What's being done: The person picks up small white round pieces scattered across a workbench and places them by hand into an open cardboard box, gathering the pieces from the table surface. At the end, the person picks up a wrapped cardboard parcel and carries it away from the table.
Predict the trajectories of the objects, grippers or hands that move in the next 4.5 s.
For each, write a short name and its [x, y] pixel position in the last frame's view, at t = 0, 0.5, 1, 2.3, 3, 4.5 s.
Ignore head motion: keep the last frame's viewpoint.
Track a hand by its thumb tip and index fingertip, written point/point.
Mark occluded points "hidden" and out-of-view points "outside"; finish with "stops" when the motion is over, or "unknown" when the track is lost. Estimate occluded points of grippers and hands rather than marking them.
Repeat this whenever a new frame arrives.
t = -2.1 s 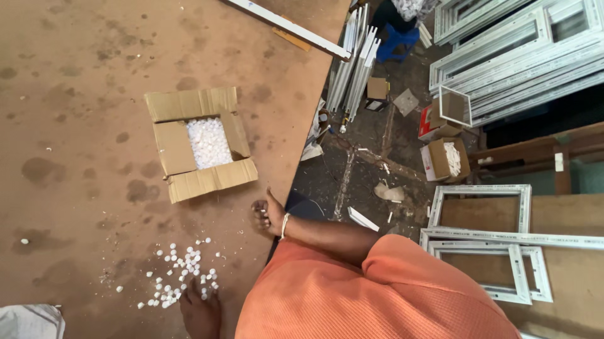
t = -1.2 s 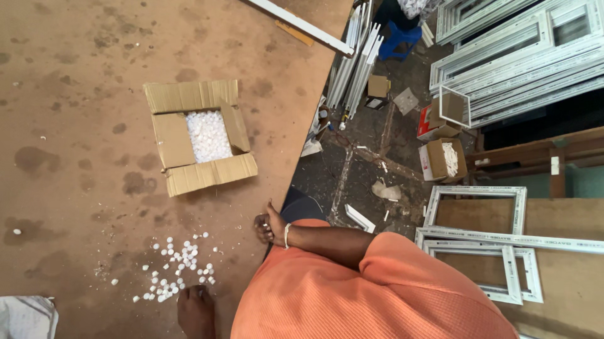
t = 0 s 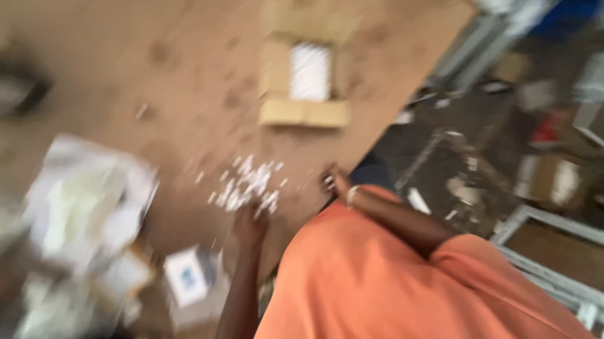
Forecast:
handful of small white round pieces: [329, 182] [306, 187] [305, 206] [308, 201] [292, 184] hidden
left hand: [263, 207]/[256, 199] [287, 205]/[283, 198] [299, 213]/[295, 201] [273, 205]/[274, 202] [267, 217]/[265, 217] [279, 215]/[268, 218]
right hand: [327, 154]/[317, 172] [310, 168]/[299, 181] [299, 187]/[292, 199] [291, 190]/[295, 202] [274, 190]/[277, 192] [272, 196]/[273, 184]

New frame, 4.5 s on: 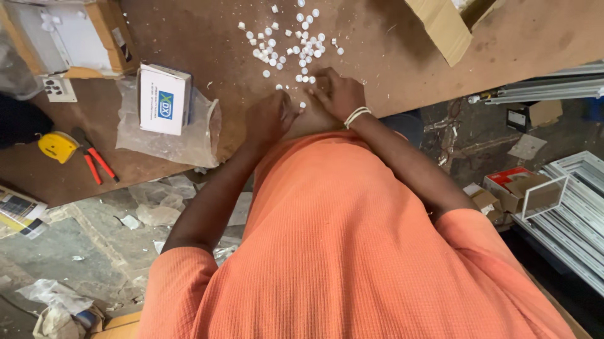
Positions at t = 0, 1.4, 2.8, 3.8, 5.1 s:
left hand: [300, 112]/[286, 106] [287, 79]/[283, 76] [328, 126]/[329, 112] [302, 42]/[296, 10] [253, 59]/[258, 48]
right hand: [307, 87]/[316, 74] [333, 96]/[339, 117] [331, 90]/[318, 100] [335, 80]/[331, 100] [318, 94]/[328, 111]

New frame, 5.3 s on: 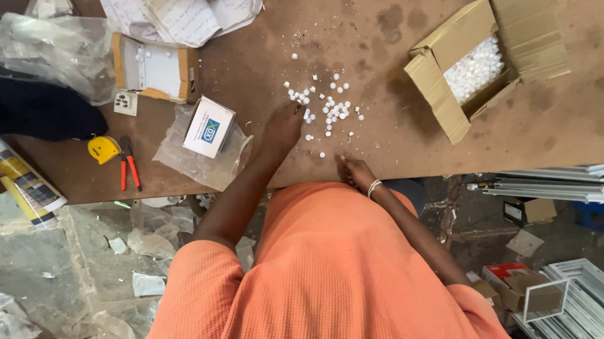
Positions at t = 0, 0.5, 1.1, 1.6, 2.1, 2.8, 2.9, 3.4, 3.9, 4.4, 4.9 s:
left hand: [298, 117]/[303, 107] [294, 109]/[294, 108] [279, 100]/[272, 91] [287, 112]/[289, 104] [344, 172]/[351, 163] [292, 100]/[296, 99] [292, 101]/[295, 99] [304, 132]/[302, 127] [315, 121]/[313, 116] [291, 101]/[291, 96] [351, 164]/[350, 152]
right hand: [340, 154]/[348, 171] [342, 153]/[350, 169] [345, 148]/[353, 165] [344, 150]/[354, 168] [343, 150]/[339, 160] [344, 154]/[344, 169] [343, 154]/[344, 169] [339, 160]/[336, 171] [342, 157]/[338, 171] [338, 154]/[336, 166] [340, 148]/[330, 148]

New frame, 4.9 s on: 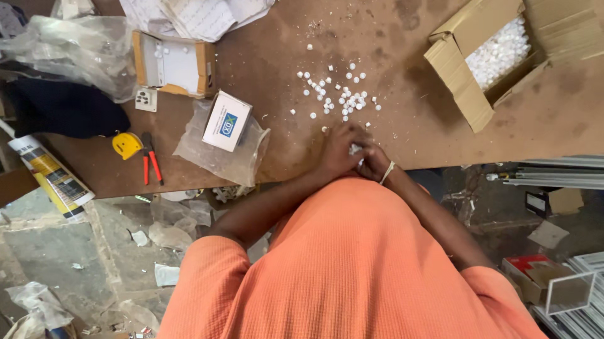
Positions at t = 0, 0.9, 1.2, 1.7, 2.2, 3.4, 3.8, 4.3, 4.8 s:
handful of small white round pieces: [357, 153] [349, 165] [359, 158] [360, 156] [364, 156] [372, 168] [370, 163] hidden hidden
left hand: [367, 153]/[365, 141] [300, 74]/[302, 67] [356, 158]/[362, 149] [330, 91]/[335, 85] [348, 142]/[350, 138] [367, 124]/[369, 113] [369, 151]/[374, 144] [357, 137]/[363, 143] [352, 150]/[361, 160]
right hand: [355, 137]/[344, 138] [338, 151]/[341, 164] [358, 139]/[348, 145] [365, 138]/[345, 142] [368, 138]/[349, 138] [365, 149]/[367, 165] [371, 145]/[364, 151] [362, 145]/[361, 158] [333, 180]/[332, 175]

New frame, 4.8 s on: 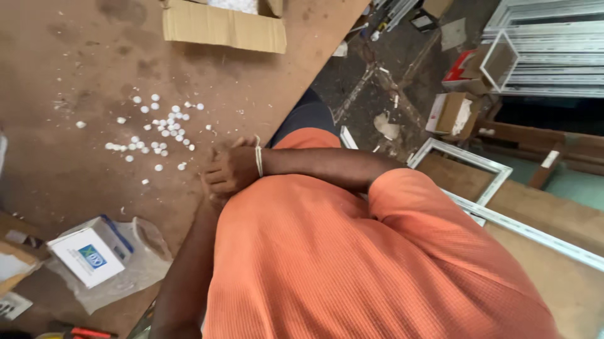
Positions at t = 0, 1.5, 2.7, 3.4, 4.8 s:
left hand: [220, 150]/[237, 150] outside [4, 208]/outside [192, 148]/[188, 143] [189, 121]/[186, 115]
right hand: [214, 200]/[209, 197] [212, 185]/[216, 179] [228, 153]/[236, 146] [207, 110]/[212, 104] [249, 129]/[251, 124]

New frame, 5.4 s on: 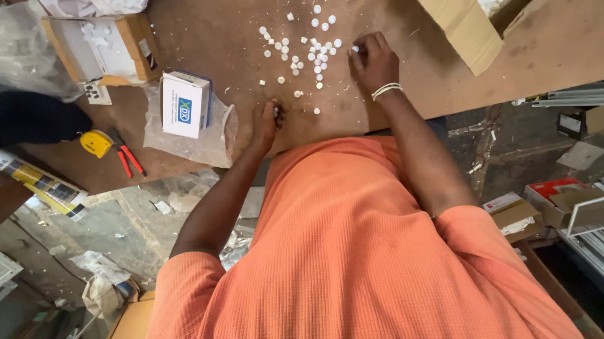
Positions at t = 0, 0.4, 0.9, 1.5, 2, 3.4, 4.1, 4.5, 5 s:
small white round piece: [356, 48] [375, 103] [365, 79] [353, 48] [371, 57] stops
small white round piece: hidden hidden hidden hidden hidden [330, 49] [364, 93] [367, 72] [339, 28]
small white round piece: hidden hidden hidden hidden hidden hidden hidden [325, 63] [295, 115]
left hand: [274, 98]/[284, 107] [328, 64]/[324, 56] [327, 55]/[321, 51] [306, 57]/[306, 60] [324, 33]/[317, 17] [285, 97]/[291, 104] [317, 36]/[313, 30] [324, 66]/[321, 58] [293, 107]/[300, 115]
right hand: [349, 51]/[356, 44] [373, 101]/[370, 100] [360, 73]/[362, 79] [354, 51]/[359, 45] [356, 98]/[361, 84] [324, 50]/[331, 40] [369, 90]/[365, 91] [365, 67]/[372, 80] [335, 28]/[345, 24]

